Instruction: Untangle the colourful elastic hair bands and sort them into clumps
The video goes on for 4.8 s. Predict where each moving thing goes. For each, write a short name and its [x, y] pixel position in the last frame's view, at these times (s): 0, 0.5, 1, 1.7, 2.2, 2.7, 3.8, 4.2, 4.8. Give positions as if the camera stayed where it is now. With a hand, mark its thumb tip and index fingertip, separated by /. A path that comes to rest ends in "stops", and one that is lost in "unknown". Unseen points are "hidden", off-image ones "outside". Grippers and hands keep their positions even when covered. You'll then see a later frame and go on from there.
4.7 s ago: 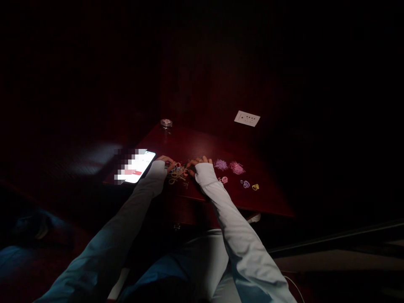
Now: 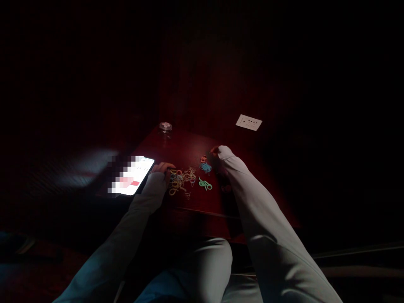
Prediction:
small orange hair band: hidden hidden hidden hidden hidden hidden hidden [180, 169] [210, 154]
left hand: [168, 169]/[173, 169] [171, 170]/[174, 170] [172, 171]/[175, 171] [171, 170]/[174, 170] [172, 171]/[175, 170] [171, 170]/[174, 170] [169, 167]/[173, 166] [164, 166]/[167, 160] [167, 164]/[170, 162]
right hand: [212, 156]/[208, 154] [205, 157]/[203, 157] [204, 155]/[205, 156] [188, 162]/[193, 163] [213, 156]/[213, 161] [203, 160]/[204, 158] [192, 164]/[191, 163] [179, 172]/[176, 171] [212, 153]/[212, 153]

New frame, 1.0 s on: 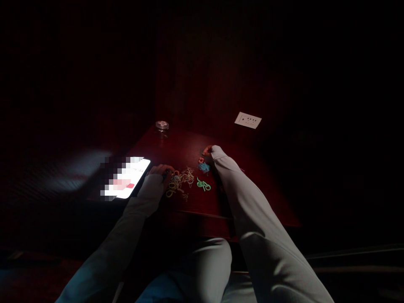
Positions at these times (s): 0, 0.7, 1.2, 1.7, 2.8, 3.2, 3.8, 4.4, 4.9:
small orange hair band: hidden hidden hidden hidden hidden [178, 169] [208, 153] [205, 157] hidden
left hand: [170, 172]/[173, 171] [168, 170]/[171, 170] [169, 171]/[172, 171] [169, 171]/[172, 170] [166, 168]/[170, 167] [161, 166]/[164, 160] [164, 164]/[167, 162] [162, 167]/[166, 162] [166, 168]/[167, 163]
right hand: [202, 154]/[203, 155] [186, 162]/[192, 163] [211, 155]/[211, 160] [201, 159]/[203, 157] [190, 164]/[189, 163] [177, 172]/[174, 171] [211, 152]/[211, 152] [199, 173]/[197, 170] [188, 181]/[189, 181]

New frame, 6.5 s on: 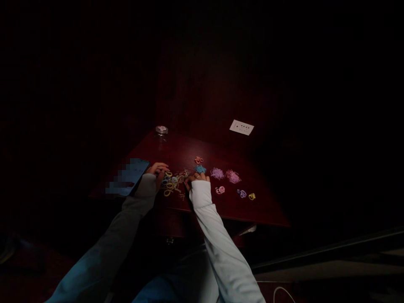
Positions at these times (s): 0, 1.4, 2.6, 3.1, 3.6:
left hand: [164, 169]/[167, 166] [172, 177]/[172, 172] [173, 182]/[172, 174] unknown
right hand: [186, 181]/[186, 182] [191, 185]/[191, 186] [236, 168]/[237, 173] [246, 170]/[244, 173] [186, 191]/[186, 182]

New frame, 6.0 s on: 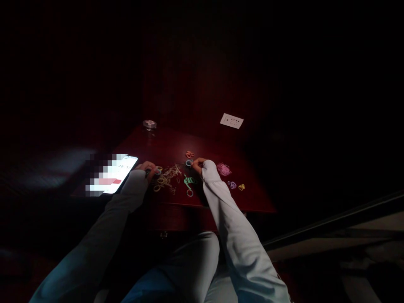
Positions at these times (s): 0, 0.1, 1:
tangled pile of hair bands: [167, 178] [167, 178] [159, 177]
light blue hair band: [158, 170] [159, 170] [153, 162]
left hand: [156, 167]/[155, 169] [157, 166]/[155, 168] [155, 160]/[149, 159]

